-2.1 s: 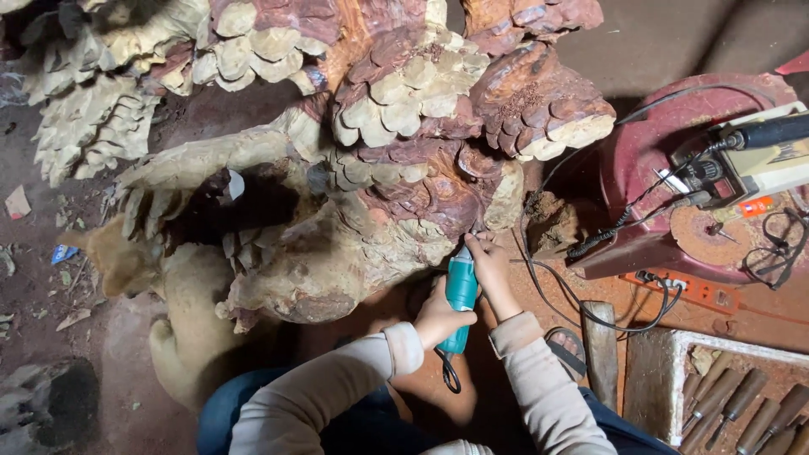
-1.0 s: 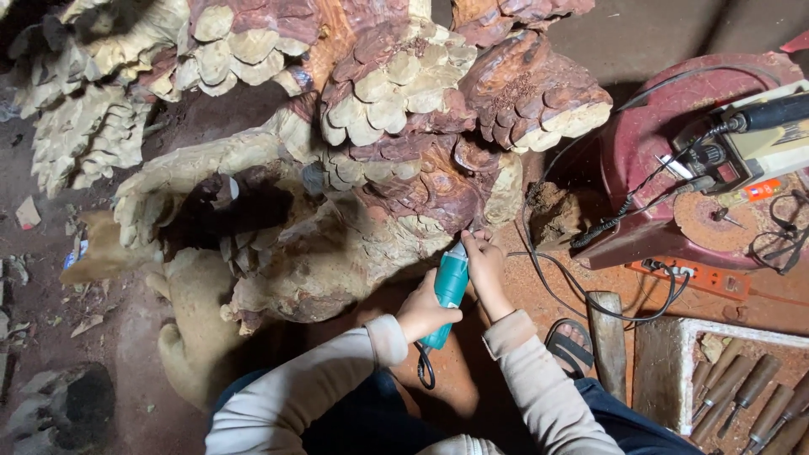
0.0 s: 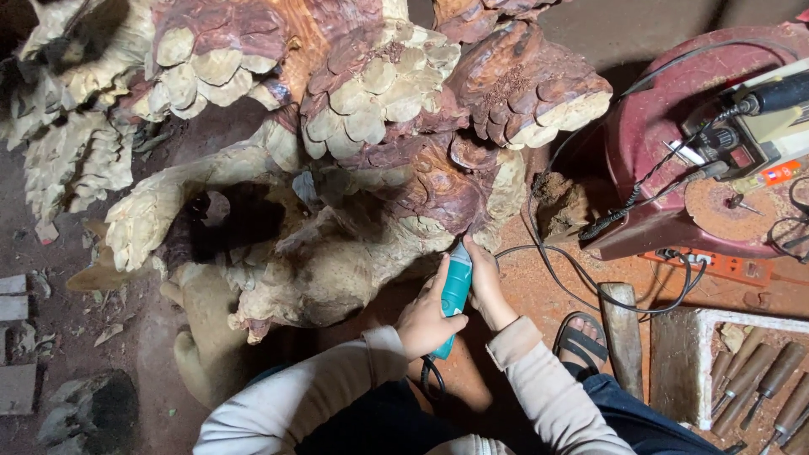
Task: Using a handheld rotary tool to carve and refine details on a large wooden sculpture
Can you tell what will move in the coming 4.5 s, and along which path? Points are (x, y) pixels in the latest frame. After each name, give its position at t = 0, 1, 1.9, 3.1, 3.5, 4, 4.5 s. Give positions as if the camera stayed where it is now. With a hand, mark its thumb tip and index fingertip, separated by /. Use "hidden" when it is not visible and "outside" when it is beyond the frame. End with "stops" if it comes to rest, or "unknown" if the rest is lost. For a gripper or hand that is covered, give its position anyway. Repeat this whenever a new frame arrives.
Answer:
teal rotary tool: (454, 292) (427, 301) (411, 299) (388, 271) (392, 270) (385, 276) (384, 270)
left hand: (451, 314)/(435, 254) (430, 331)/(427, 266) (404, 329)/(413, 265) (383, 293)/(403, 242) (383, 290)/(410, 242) (377, 297)/(399, 246) (371, 287)/(397, 243)
right hand: (465, 233)/(459, 251) (453, 247)/(446, 262) (448, 248)/(441, 261) (431, 245)/(419, 250) (443, 244)/(429, 247) (430, 246)/(418, 251) (431, 245)/(417, 249)

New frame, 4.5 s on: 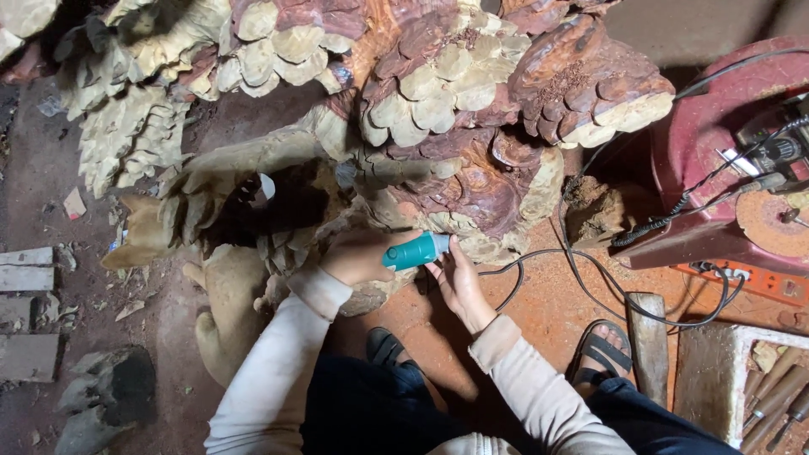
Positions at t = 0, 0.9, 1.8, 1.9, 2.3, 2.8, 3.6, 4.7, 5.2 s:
teal rotary tool: (406, 257) (411, 259) (421, 270) (415, 269) (413, 260) (490, 290) (519, 285) (538, 278) (548, 272)
left hand: (393, 272)/(421, 230) (398, 275)/(425, 232) (409, 292)/(426, 242) (406, 292)/(421, 244) (404, 281)/(427, 234) (514, 309)/(479, 253) (546, 297)/(493, 253) (560, 290)/(504, 251) (568, 284)/(513, 244)
right hand: (454, 235)/(439, 239) (458, 234)/(445, 237) (459, 236)/(443, 238) (454, 235)/(440, 239) (465, 231)/(452, 236) (501, 225)/(497, 241) (504, 218)/(510, 236) (517, 213)/(521, 229) (529, 206)/(530, 221)

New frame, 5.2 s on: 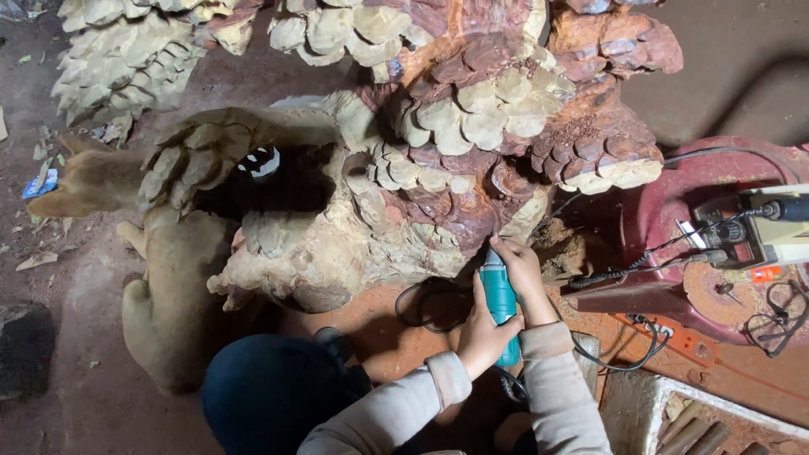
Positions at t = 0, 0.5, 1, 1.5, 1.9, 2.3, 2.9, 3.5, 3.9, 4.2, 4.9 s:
teal rotary tool: (501, 305) (502, 300) (503, 298) (507, 299) (503, 300) (487, 311) (502, 312) (521, 296) stops
left hand: (518, 319)/(474, 273) (521, 315)/(474, 272) (523, 311)/(476, 269) (526, 311)/(477, 271) (521, 313)/(477, 272) (507, 331)/(471, 280) (527, 329)/(483, 278) (545, 306)/(495, 266) stops
right hand: (494, 240)/(491, 254) (492, 238)/(495, 259) (492, 234)/(495, 255) (492, 235)/(495, 254) (494, 237)/(495, 257) (495, 244)/(504, 275) (495, 246)/(499, 272) (504, 227)/(508, 252) (500, 224)/(507, 250) (498, 227)/(505, 251) (502, 231)/(499, 251)

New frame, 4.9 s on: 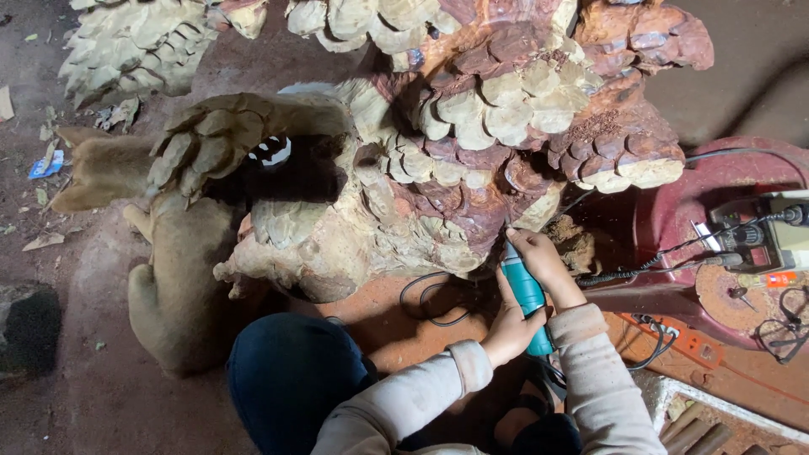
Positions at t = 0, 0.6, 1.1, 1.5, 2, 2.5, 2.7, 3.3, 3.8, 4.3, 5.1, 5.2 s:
teal rotary tool: (527, 294) (523, 298) (521, 297) (517, 302) (510, 320) (501, 309) (503, 305) (502, 303) (503, 302) (504, 301) (497, 306) (497, 305)
left hand: (551, 306)/(500, 269) (547, 311)/(497, 272) (544, 313)/(496, 273) (538, 319)/(491, 275) (527, 338)/(481, 290) (525, 332)/(483, 278) (524, 330)/(483, 277) (522, 326)/(481, 274) (523, 324)/(481, 272) (523, 321)/(480, 270) (516, 329)/(477, 274) (515, 330)/(478, 275)
right hand: (510, 230)/(505, 250) (510, 233)/(505, 253) (507, 234)/(508, 258) (507, 237)/(503, 261) (497, 254)/(493, 275) (500, 240)/(495, 254) (499, 238)/(497, 251) (499, 237)/(494, 254) (500, 238)/(495, 254) (500, 234)/(495, 254) (499, 240)/(494, 256) (498, 241)/(494, 256)

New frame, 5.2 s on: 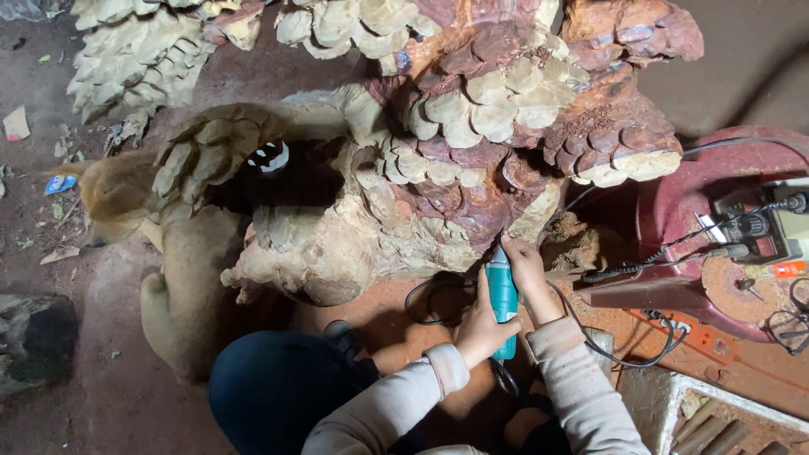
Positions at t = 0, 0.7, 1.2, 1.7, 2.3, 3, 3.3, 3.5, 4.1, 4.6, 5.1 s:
teal rotary tool: (503, 298) (497, 302) (493, 300) (497, 300) (551, 276) (566, 271) (569, 272) (570, 275) (558, 277) (555, 279) (552, 284)
left hand: (521, 322)/(482, 268) (515, 327)/(481, 271) (509, 323)/(476, 267) (518, 322)/(480, 267) (578, 287)/(530, 259) (586, 279)/(554, 259) (590, 283)/(560, 264) (591, 287)/(554, 264) (585, 284)/(536, 261) (579, 294)/(535, 269) (575, 297)/(544, 280)
right hand: (502, 234)/(498, 250) (506, 237)/(496, 253) (506, 233)/(498, 247) (504, 232)/(498, 248) (516, 212)/(529, 231) (517, 212)/(535, 228) (520, 214)/(538, 229) (519, 216)/(537, 231) (522, 217)/(540, 237) (520, 219)/(533, 235) (525, 224)/(532, 240)

